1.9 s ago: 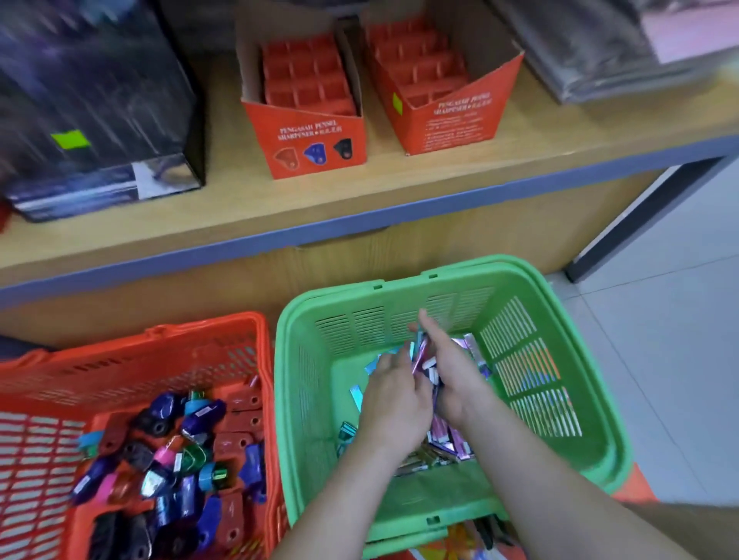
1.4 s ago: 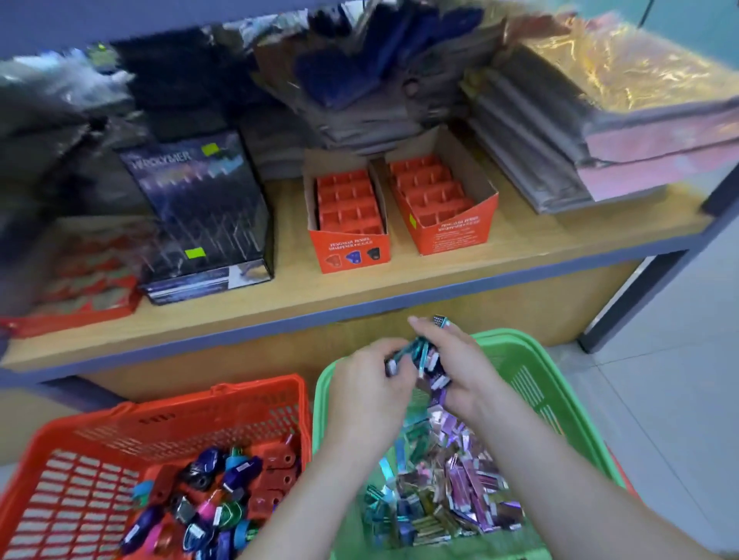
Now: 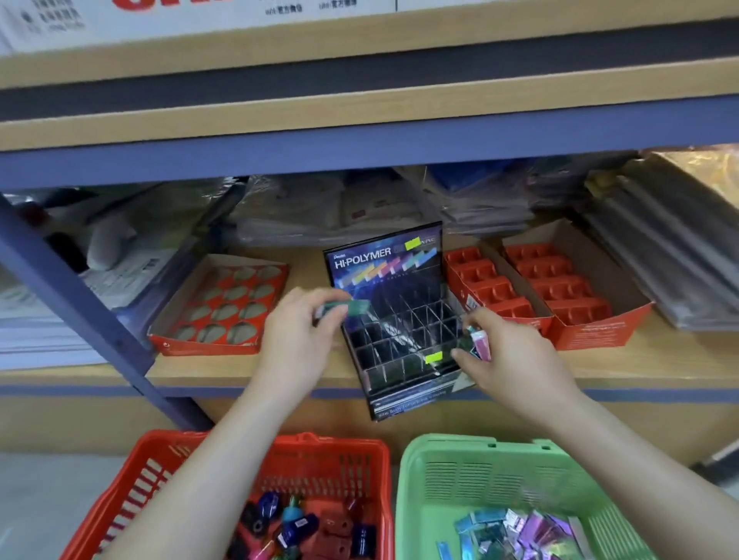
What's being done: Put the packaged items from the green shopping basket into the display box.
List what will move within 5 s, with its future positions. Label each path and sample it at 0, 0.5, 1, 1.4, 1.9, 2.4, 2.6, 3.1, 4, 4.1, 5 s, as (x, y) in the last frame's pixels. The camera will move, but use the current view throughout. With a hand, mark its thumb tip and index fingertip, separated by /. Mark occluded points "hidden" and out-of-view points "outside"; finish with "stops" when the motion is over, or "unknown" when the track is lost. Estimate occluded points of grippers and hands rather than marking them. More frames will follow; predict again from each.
black Hi-Polymer display box: (398, 323) (415, 316) stops
bunch of teal and purple erasers: (479, 343) (538, 435) (559, 441) (576, 434) (561, 433) (560, 423) (557, 422) (553, 409) (584, 416) (575, 420) (552, 409)
teal eraser: (346, 308) (350, 301) (349, 307) (359, 309) (377, 314) hidden hidden hidden hidden hidden hidden
teal eraser: hidden (507, 394) (522, 398) (535, 389) (526, 377) (356, 308) (358, 311) (380, 311) stops
purple eraser: hidden hidden hidden hidden hidden hidden hidden hidden (511, 361) (501, 361) (364, 296)
bronze eraser: hidden hidden hidden hidden hidden hidden hidden hidden (562, 378) (556, 384) (537, 375)
left hand: (345, 307)/(352, 296) (338, 288)/(349, 273) (338, 289)/(338, 280) (368, 293)/(367, 293) (529, 414)/(501, 392) (337, 290)/(338, 283) (345, 294)/(349, 283) (587, 425)/(548, 409) (508, 378)/(504, 389) (513, 393)/(504, 405) (360, 282)/(353, 277)
right hand: (453, 342)/(462, 317) (475, 383)/(459, 374) (492, 382)/(481, 374) (501, 376)/(493, 361) (497, 360)/(486, 340) (521, 369)/(512, 357) (510, 369)/(499, 346) (525, 340)/(516, 324) (508, 357)/(522, 357) (502, 371)/(513, 364) (508, 370)/(498, 337)

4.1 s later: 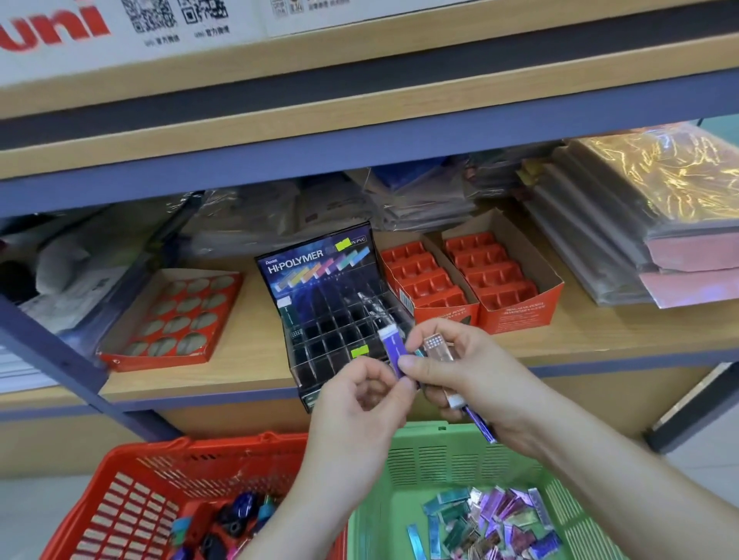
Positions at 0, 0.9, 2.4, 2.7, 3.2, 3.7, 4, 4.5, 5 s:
purple eraser: (395, 350) (299, 298) (302, 306) stops
teal eraser: hidden (425, 355) (401, 339) (274, 288) (288, 311) stops
bronze eraser: (445, 367) (443, 360) (441, 372) (440, 360) (420, 345) (399, 353) (386, 359) (318, 289) (317, 298)
pink eraser: hidden hidden hidden hidden (444, 372) (426, 365) (437, 348) (437, 351) (426, 341)
left hand: (412, 379)/(403, 390) (291, 286)/(286, 282) (386, 352)/(392, 340) (260, 285)/(260, 283) (285, 307)/(285, 299) (387, 338)/(395, 327) (381, 373)/(384, 353) (308, 281)/(309, 269) (313, 288)/(313, 281)
right hand: (398, 359)/(408, 352) (416, 358)/(411, 328) (405, 333)/(403, 338) (427, 353)/(416, 336) (413, 338)/(412, 351) (384, 378)/(383, 361) (392, 351)/(398, 330) (420, 353)/(408, 332) (415, 349)/(396, 342)

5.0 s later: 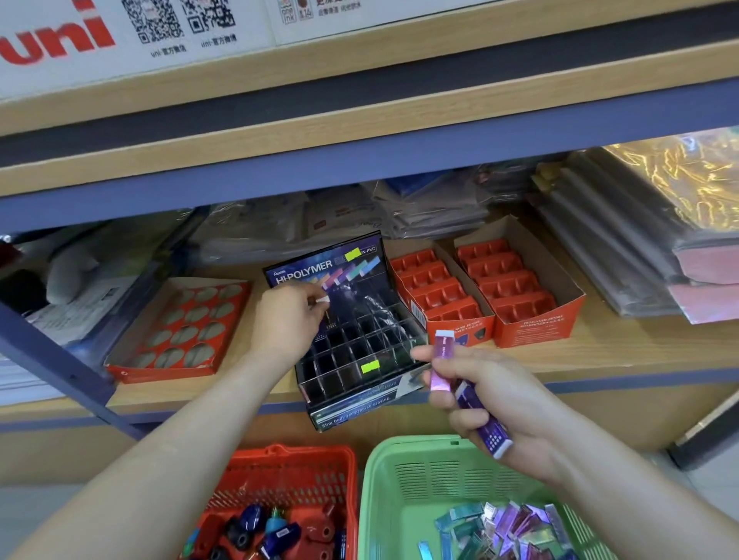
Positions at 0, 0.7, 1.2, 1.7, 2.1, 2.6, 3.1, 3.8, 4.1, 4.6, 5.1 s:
bunch of teal and purple erasers: (479, 416) (483, 444) (469, 402) (479, 392) (470, 396) (473, 392) (468, 383) (447, 411) hidden hidden hidden
pink eraser: (442, 360) (404, 348) (303, 308) (310, 314) (310, 316) (302, 292) (338, 303) (343, 310) stops
purple eraser: hidden hidden hidden hidden hidden hidden hidden (417, 378) (318, 320) (312, 320) (311, 323)
purple eraser: hidden hidden hidden hidden hidden hidden hidden hidden (473, 419) (450, 372) (407, 369)
left hand: (322, 300)/(323, 292) (406, 350)/(415, 356) (289, 293)/(298, 297) (309, 313)/(307, 304) (305, 321)/(305, 311) (293, 281)/(290, 276) (332, 286)/(333, 275) (412, 359)/(416, 357) (299, 304)/(301, 302) (310, 308)/(308, 298) (408, 351)/(424, 338)
right hand: (429, 367)/(409, 359) (405, 367)/(402, 362) (449, 396)/(436, 331) (451, 358)/(445, 335) (447, 378)/(429, 334) (439, 367)/(432, 354) (439, 352)/(424, 354) (410, 406)/(405, 393) (460, 406)/(426, 362) (426, 378)/(425, 340) (405, 386)/(395, 371)

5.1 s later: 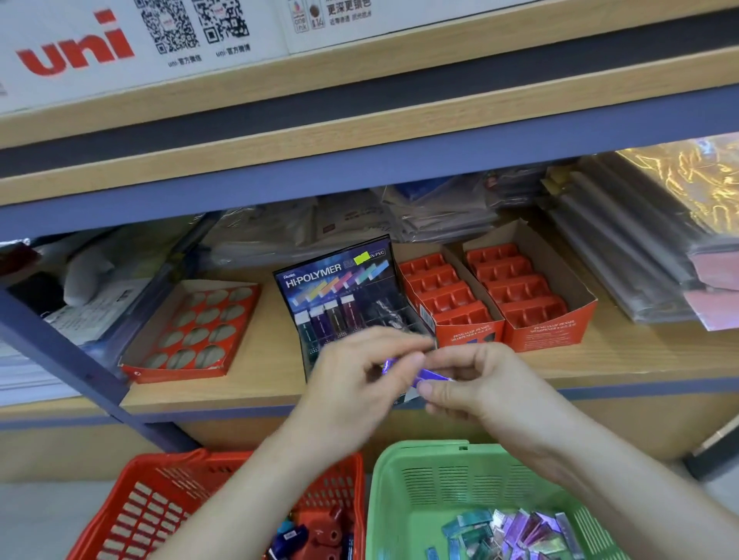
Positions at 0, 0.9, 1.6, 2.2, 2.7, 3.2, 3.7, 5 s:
purple eraser: (416, 373) (308, 307) (319, 323) stops
bunch of pink and gold erasers: hidden hidden hidden hidden hidden outside outside (436, 492)
left hand: (417, 356)/(433, 343) (302, 296)/(304, 289) (313, 311)/(310, 299) (351, 375)/(358, 382) outside outside outside (425, 479)/(415, 457)
right hand: (414, 390)/(404, 375) (430, 405)/(402, 352) (431, 387)/(405, 332) (494, 430)/(483, 430) outside outside outside (392, 451)/(390, 471)

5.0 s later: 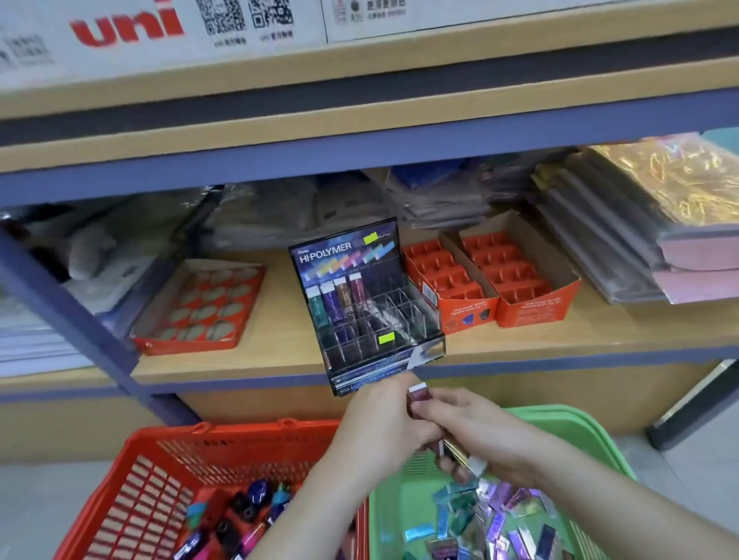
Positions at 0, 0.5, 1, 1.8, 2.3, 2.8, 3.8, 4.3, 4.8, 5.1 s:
bunch of pink and gold erasers: (445, 436) (491, 389) (485, 380) (469, 352) (469, 369) (467, 336) (471, 335) (464, 343) (465, 337) (475, 343)
pink eraser: hidden (462, 365) (448, 347) (364, 290) (372, 277) (372, 277) hidden hidden hidden hidden
pink eraser: (418, 398) (484, 333) (481, 337) (472, 297) (455, 299) (436, 310) (368, 288) (382, 271) stops
gold eraser: hidden hidden hidden hidden hidden hidden (450, 313) (423, 303) (348, 283) (348, 290)
left hand: (435, 425)/(426, 408) (445, 366)/(458, 326) (435, 335)/(439, 331) (363, 279)/(359, 279) (451, 312)/(460, 304) (428, 322)/(422, 309) (360, 281)/(358, 271) (410, 318)/(404, 314) (338, 267)/(339, 265) (341, 282)/(338, 284)
right hand: (405, 403)/(402, 422) (451, 351)/(436, 374) (443, 344)/(432, 355) (439, 316)/(421, 334) (420, 329)/(414, 352) (432, 298)/(420, 305) (437, 312)/(431, 308) (430, 311)/(426, 303) (446, 316)/(437, 298) (455, 323)/(439, 311)

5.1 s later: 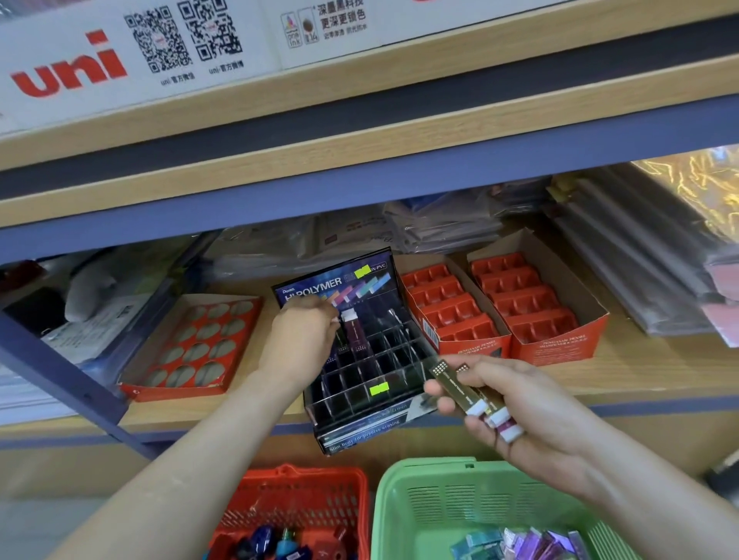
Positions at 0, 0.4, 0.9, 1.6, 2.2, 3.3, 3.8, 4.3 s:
bunch of pink and gold erasers: (478, 402) (477, 404) (484, 421) (480, 405) (486, 410) (472, 404) (498, 418) hidden
gold eraser: (458, 388) (451, 388) (381, 355) (341, 335) (338, 338) hidden hidden hidden
gold eraser: (490, 406) (486, 409) (477, 418) (453, 387) (444, 379) (341, 339) stops
pink eraser: hidden hidden hidden (484, 403) (482, 399) (453, 393) (443, 372) (349, 319)
pink eraser: hidden hidden hidden hidden hidden (492, 418) (499, 420) (481, 406)
left hand: (332, 321)/(329, 323) (397, 340)/(393, 363) (358, 357)/(367, 342) (323, 337)/(331, 331) (435, 401)/(420, 390) (334, 328)/(336, 324) (419, 370)/(420, 373) (334, 303)/(335, 294)
right hand: (454, 377)/(435, 361) (441, 374)/(424, 355) (441, 382)/(432, 357) (444, 377)/(433, 374) (430, 389)/(429, 377) (439, 383)/(439, 382) (441, 377)/(440, 364) (446, 380)/(437, 364)

